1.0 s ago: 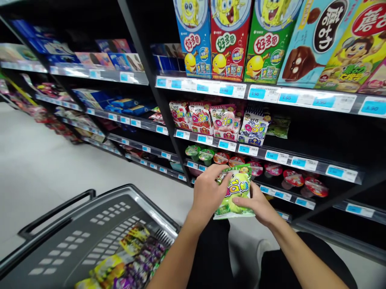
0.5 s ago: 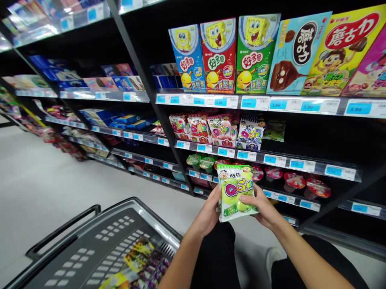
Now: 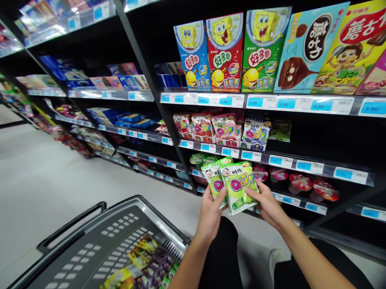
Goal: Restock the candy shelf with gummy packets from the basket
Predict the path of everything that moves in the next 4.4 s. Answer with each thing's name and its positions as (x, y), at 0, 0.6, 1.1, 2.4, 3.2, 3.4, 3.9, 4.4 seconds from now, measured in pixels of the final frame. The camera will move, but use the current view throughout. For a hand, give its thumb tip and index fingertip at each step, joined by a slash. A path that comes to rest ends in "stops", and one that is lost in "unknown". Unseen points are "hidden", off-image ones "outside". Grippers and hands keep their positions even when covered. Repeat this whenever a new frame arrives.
pair of green gummy packets: (217, 181) (225, 183) (227, 183) (219, 184) (224, 186) stops
green gummy packet: (240, 186) (251, 177) (255, 177) (245, 182) (260, 174) (262, 173) (262, 174) (253, 178)
left hand: (228, 186)/(223, 179) (218, 184)/(218, 178) (221, 186)/(222, 180) (229, 190)/(224, 181) (223, 190)/(219, 184) (223, 190)/(219, 185) (224, 191)/(220, 186) (227, 194)/(222, 186)
right hand: (243, 191)/(242, 179) (253, 180)/(251, 177) (257, 179)/(255, 176) (249, 186)/(249, 179) (262, 177)/(264, 175) (264, 177)/(266, 175) (264, 178)/(266, 175) (257, 180)/(257, 178)

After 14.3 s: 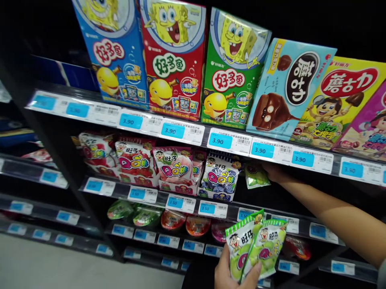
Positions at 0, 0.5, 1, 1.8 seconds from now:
pair of green gummy packets: hidden hidden (248, 242) (226, 241)
green gummy packet: hidden (282, 178) (287, 200) (303, 271)
bunch of green gummy packets: (257, 175) (263, 170) (267, 191) (276, 243)

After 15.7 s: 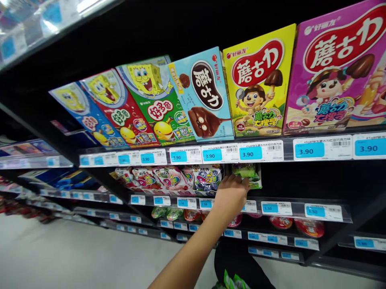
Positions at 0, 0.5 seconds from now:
left hand: (249, 187)/(246, 187) (224, 236)/(227, 226)

